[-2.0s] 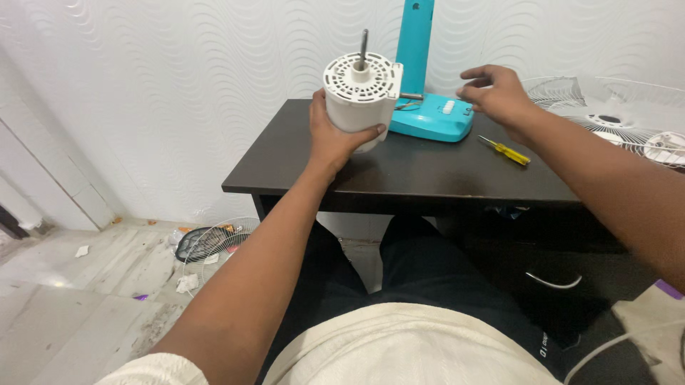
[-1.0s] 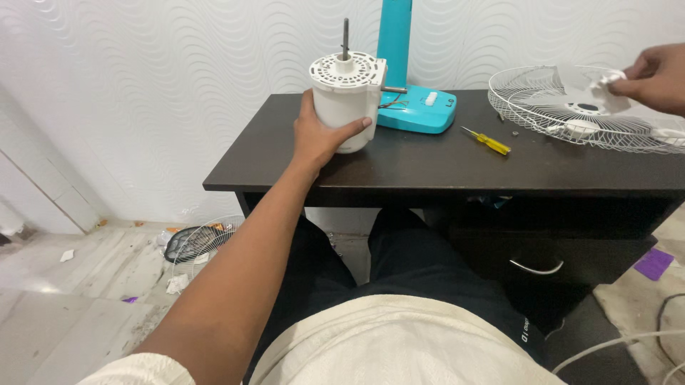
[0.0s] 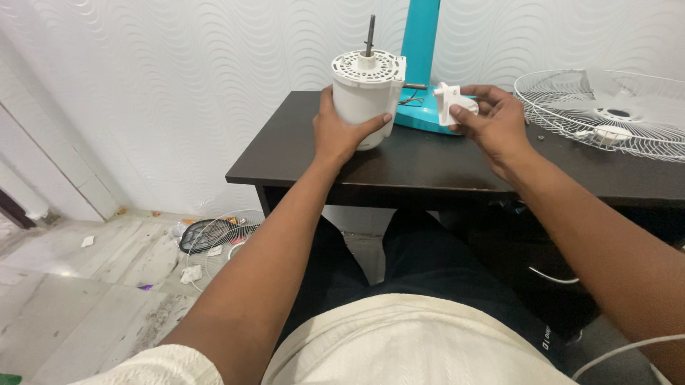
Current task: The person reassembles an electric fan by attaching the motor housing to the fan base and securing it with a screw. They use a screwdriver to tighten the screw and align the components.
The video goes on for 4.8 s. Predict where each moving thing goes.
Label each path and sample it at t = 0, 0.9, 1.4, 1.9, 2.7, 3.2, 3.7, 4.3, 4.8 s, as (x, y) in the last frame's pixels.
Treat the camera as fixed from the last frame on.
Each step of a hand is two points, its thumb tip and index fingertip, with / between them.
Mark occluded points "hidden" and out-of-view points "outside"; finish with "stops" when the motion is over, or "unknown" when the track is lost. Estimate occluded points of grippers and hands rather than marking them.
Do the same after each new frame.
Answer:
white fan motor housing: (366, 97) (371, 100) (375, 101) (372, 101) (369, 98) (345, 95) (329, 114) (330, 120) (329, 127)
white plastic neck bracket: (454, 105) (444, 105) (424, 110) (419, 109) (415, 104) (392, 102) (372, 122) (373, 130) (374, 140)
left hand: (388, 117)/(340, 86) (390, 121)/(343, 86) (393, 124)/(347, 86) (392, 123)/(346, 81) (388, 123)/(349, 84) (369, 129)/(329, 82) (337, 141)/(313, 82) (298, 131)/(311, 91) (363, 153)/(364, 128)
right hand: (455, 110)/(460, 92) (442, 114)/(444, 100) (422, 108)/(421, 106) (416, 110)/(417, 101) (412, 107)/(414, 98) (390, 110)/(394, 98) (380, 130)/(379, 119) (380, 135)/(380, 124) (384, 150)/(375, 133)

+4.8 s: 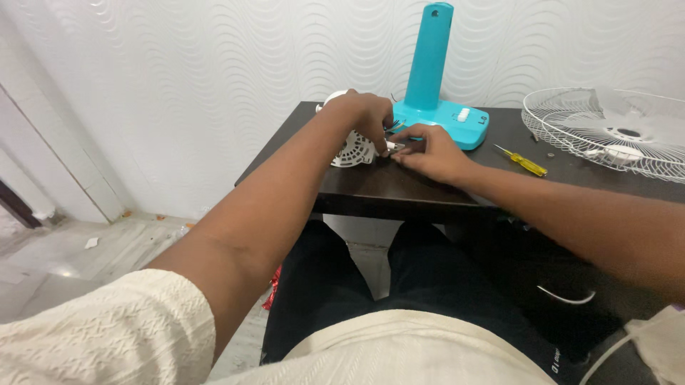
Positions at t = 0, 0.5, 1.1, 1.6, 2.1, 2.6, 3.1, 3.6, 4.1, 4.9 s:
white fan motor housing: (348, 133) (352, 128) (348, 125) (336, 124) (332, 126) (332, 123) stops
white plastic neck bracket: (392, 147) (394, 146) (394, 132) (375, 103) (370, 98) (373, 100) (373, 102) (373, 109) stops
turquoise fan base with column: (432, 111) (432, 111) (435, 92) (467, 81) (481, 75) (492, 76) (497, 62) (486, 76) (484, 75) (480, 74)
left hand: (380, 159)/(381, 136) (381, 159)/(383, 138) (379, 152)/(387, 113) (371, 128)/(366, 93) (368, 125)/(355, 94) (373, 128)/(358, 95) (374, 130)/(359, 97) (373, 133)/(365, 98) stops
right hand: (401, 158)/(393, 141) (437, 51)/(471, 22) (432, 35)/(441, 30) (409, 80)/(396, 35) (427, 89)/(400, 68) (429, 87)/(400, 78) (426, 78)/(397, 78) (412, 95)/(388, 89) (418, 92)/(390, 86) (412, 97)/(390, 83)

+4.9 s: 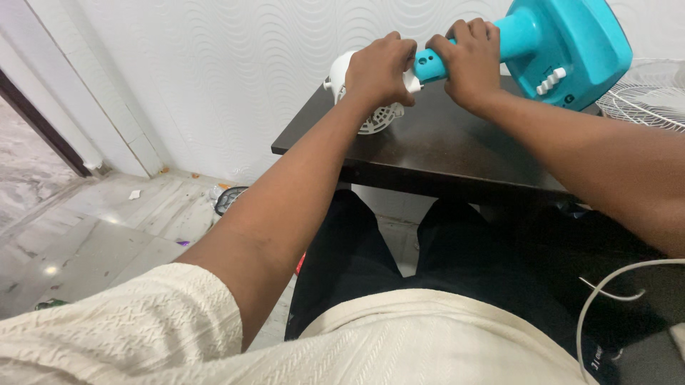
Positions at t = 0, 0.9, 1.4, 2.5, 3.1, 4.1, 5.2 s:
left hand: (408, 105)/(406, 68) (408, 103)/(412, 59) (408, 104)/(419, 62) (404, 107)/(414, 67) (402, 109)/(413, 67) (402, 107)/(414, 67) (405, 103)/(417, 62)
right hand: (457, 68)/(435, 52) (458, 61)/(435, 52) (455, 71)/(430, 42) (621, 106)/(634, 80) (610, 118)/(608, 100) (609, 131)/(593, 101) (518, 16)/(519, 3)

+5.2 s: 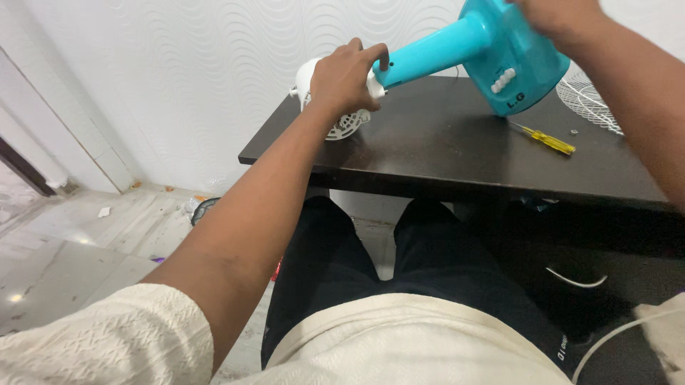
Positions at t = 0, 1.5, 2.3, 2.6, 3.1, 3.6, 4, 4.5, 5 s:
white fan motor housing: (331, 98) (327, 100) (330, 100) (328, 100) (329, 101) (331, 101) (331, 102) (333, 102) (346, 105)
turquoise fan base with column: (497, 42) (491, 39) (492, 46) (490, 45) (486, 50) (484, 51) (476, 59) (475, 59) (481, 60)
left hand: (373, 110)/(381, 70) (372, 108)/(366, 47) (373, 109)/(379, 70) (369, 113)/(377, 74) (369, 116)/(378, 77) (373, 119)/(381, 79) (377, 119)/(379, 80) (389, 110)/(379, 79) (328, 112)/(357, 71)
right hand: (473, 24)/(473, 11) (382, 70)/(374, 62) (538, 93)/(549, 104) (567, 134)/(562, 122) (574, 142)/(563, 138) (493, 104)/(490, 93) (434, 127)/(430, 124) (436, 125)/(434, 121) (449, 117)/(449, 109)

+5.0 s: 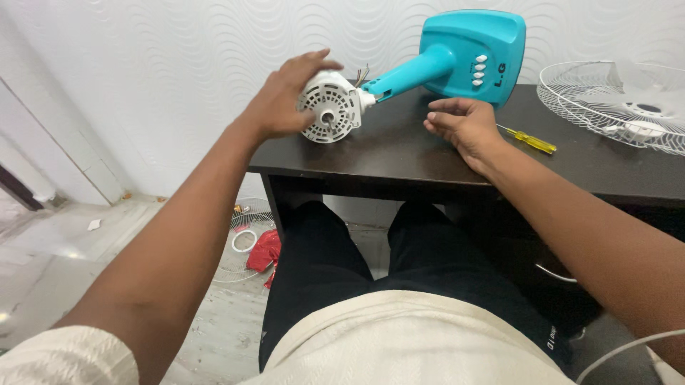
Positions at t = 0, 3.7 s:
white fan motor housing: (330, 108) (304, 91)
white plastic neck bracket: (365, 101) (344, 72)
left hand: (312, 116)/(339, 75) (322, 82)/(326, 40)

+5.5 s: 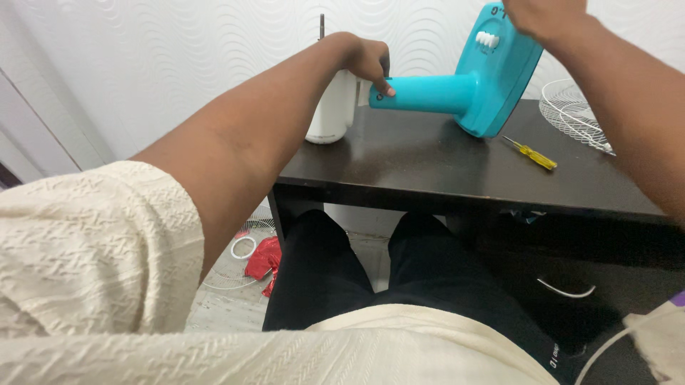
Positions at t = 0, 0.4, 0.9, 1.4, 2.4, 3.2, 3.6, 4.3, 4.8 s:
left hand: (387, 98)/(379, 77) (388, 94)/(378, 75) (390, 91)/(381, 74) (389, 90)/(377, 73) (393, 85)/(383, 70) stops

